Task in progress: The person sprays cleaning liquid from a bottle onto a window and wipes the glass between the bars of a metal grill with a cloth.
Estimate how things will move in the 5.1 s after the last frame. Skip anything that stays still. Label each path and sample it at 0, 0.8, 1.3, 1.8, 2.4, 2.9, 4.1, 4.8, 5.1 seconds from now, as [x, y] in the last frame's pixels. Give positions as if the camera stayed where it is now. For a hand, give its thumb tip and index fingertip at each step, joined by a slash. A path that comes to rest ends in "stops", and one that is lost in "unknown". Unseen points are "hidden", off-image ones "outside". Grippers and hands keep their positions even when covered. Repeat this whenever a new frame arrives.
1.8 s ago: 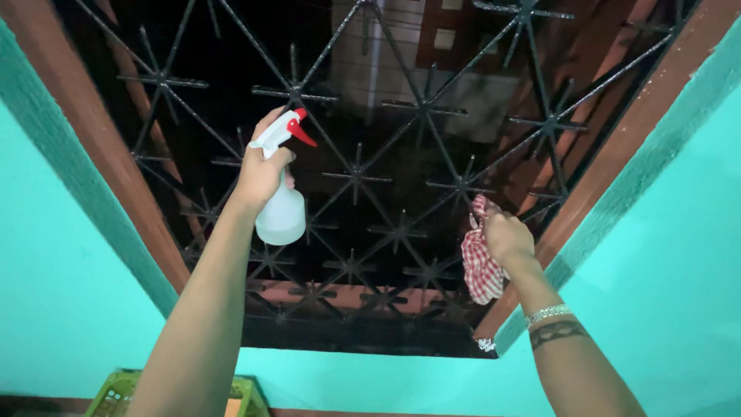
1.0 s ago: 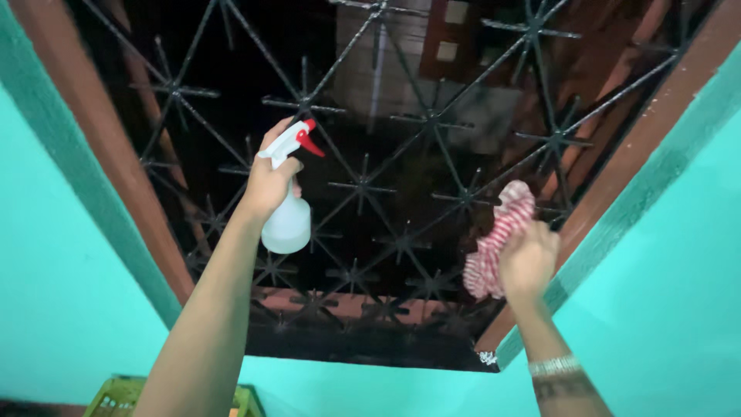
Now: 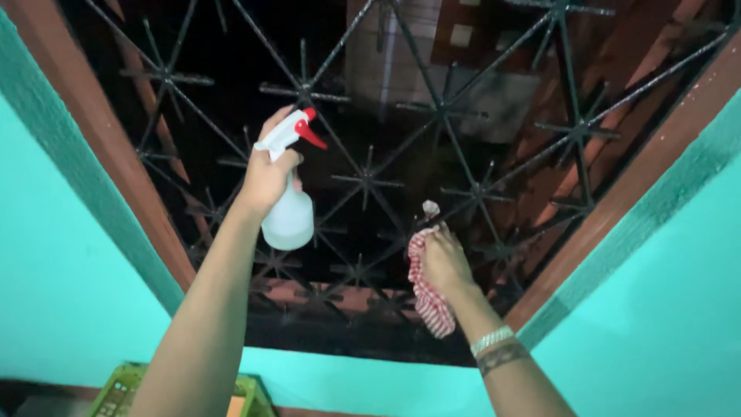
red and white checkered cloth: [426, 276] [417, 269] [418, 270] [419, 267] [418, 272] [416, 268] [420, 268] [399, 221] [389, 235]
right hand: [422, 246]/[428, 236] [425, 250]/[424, 238] [428, 267]/[427, 245] [431, 254]/[431, 238] [414, 259]/[429, 250] [425, 263]/[430, 254] [427, 254]/[432, 241] [387, 218]/[409, 206] [380, 214]/[400, 208]

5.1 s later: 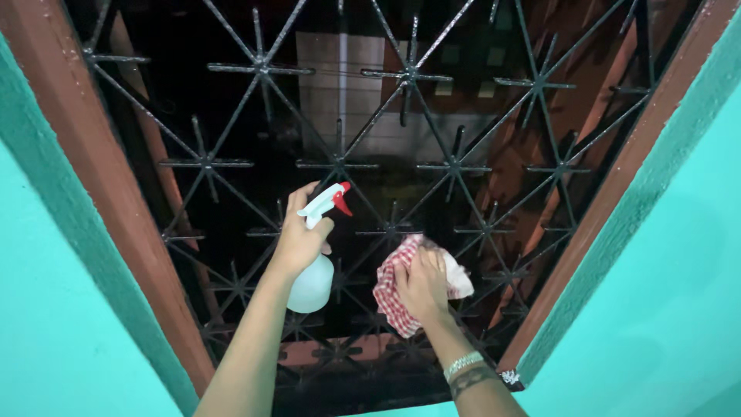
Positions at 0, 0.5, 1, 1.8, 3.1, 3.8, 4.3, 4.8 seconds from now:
red and white checkered cloth: [408, 281] [418, 282] [407, 275] [397, 262] [412, 264] [385, 226] [394, 266] [380, 227]
right hand: [396, 263]/[412, 255] [403, 253]/[410, 254] [403, 250]/[407, 254] [392, 237]/[409, 225] [422, 262]/[423, 249] [366, 243]/[379, 237] [416, 283]/[404, 254] [372, 245]/[370, 215]

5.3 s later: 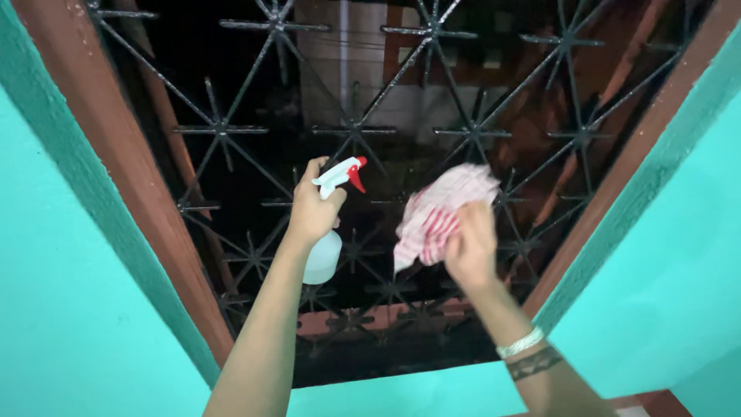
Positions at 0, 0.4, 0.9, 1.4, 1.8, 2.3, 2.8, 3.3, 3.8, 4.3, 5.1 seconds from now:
red and white checkered cloth: [443, 213] [459, 105] [452, 158] [490, 128] [458, 138] [461, 183] [483, 101] [482, 187] [470, 235] [511, 182] [526, 227]
right hand: [459, 229]/[459, 207] [440, 122]/[475, 80] [456, 178]/[465, 151] [501, 137]/[521, 113] [434, 160]/[444, 135] [464, 198]/[466, 177] [453, 118]/[475, 80] [484, 202]/[480, 181] [496, 247]/[495, 242] [484, 191]/[516, 169] [516, 230]/[545, 217]

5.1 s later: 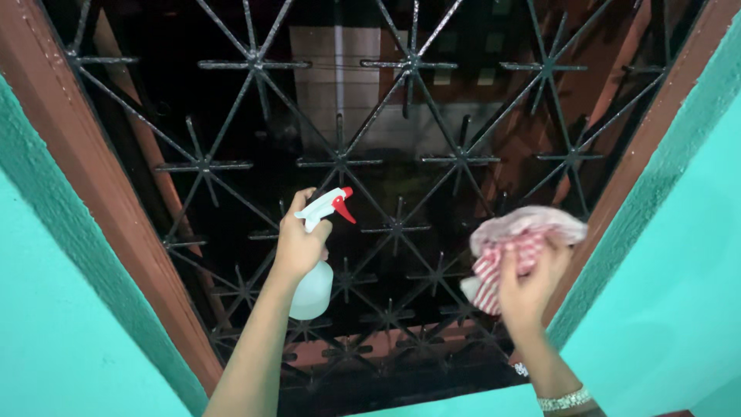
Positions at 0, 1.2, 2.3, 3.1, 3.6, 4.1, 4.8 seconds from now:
red and white checkered cloth: [519, 248] [543, 255] [469, 231] [465, 226] [476, 234] [497, 275] [501, 233]
right hand: [509, 251]/[536, 237] [547, 254]/[556, 242] [463, 241]/[455, 220] [461, 232]/[458, 217] [462, 238]/[463, 217] [530, 248]/[524, 247] [491, 239]/[507, 227]

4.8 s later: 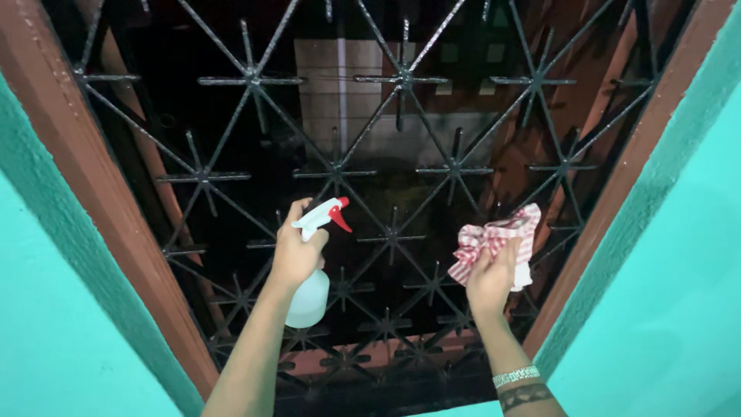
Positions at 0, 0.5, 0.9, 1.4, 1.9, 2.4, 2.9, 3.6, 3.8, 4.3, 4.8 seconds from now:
red and white checkered cloth: [496, 244] [517, 243] [485, 240] [490, 241] [501, 263] [524, 229] [519, 285] [499, 237] [498, 242] [496, 251] [500, 238]
right hand: [486, 250]/[502, 238] [541, 233]/[535, 231] [488, 215]/[510, 202] [495, 215]/[522, 195] [534, 242]/[527, 233] [495, 227]/[517, 203] [536, 275]/[543, 262] [509, 216]/[528, 220] [518, 222]/[516, 227] [496, 253]/[509, 243] [472, 250]/[493, 227]

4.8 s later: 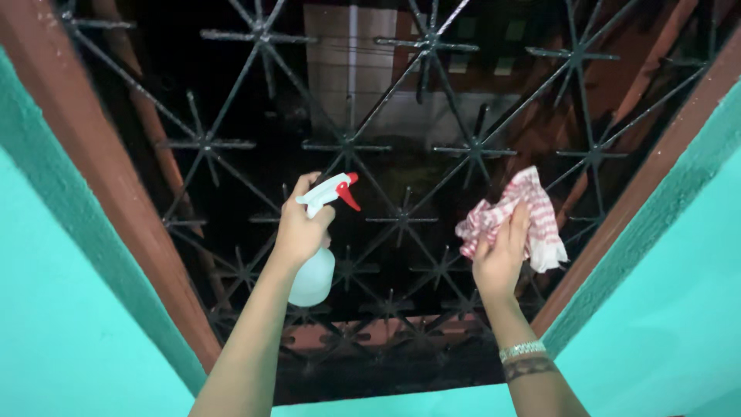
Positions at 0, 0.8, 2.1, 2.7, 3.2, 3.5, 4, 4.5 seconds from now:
red and white checkered cloth: [514, 220] [508, 219] [563, 179] [551, 174] [527, 181] [525, 177] [532, 182] [549, 190]
right hand: [483, 231]/[506, 209] [485, 239]/[496, 210] [539, 199]/[557, 166] [535, 146]/[546, 142] [542, 165]/[559, 149] [534, 139]/[559, 138] [545, 163]/[566, 145] [568, 178]/[579, 150]

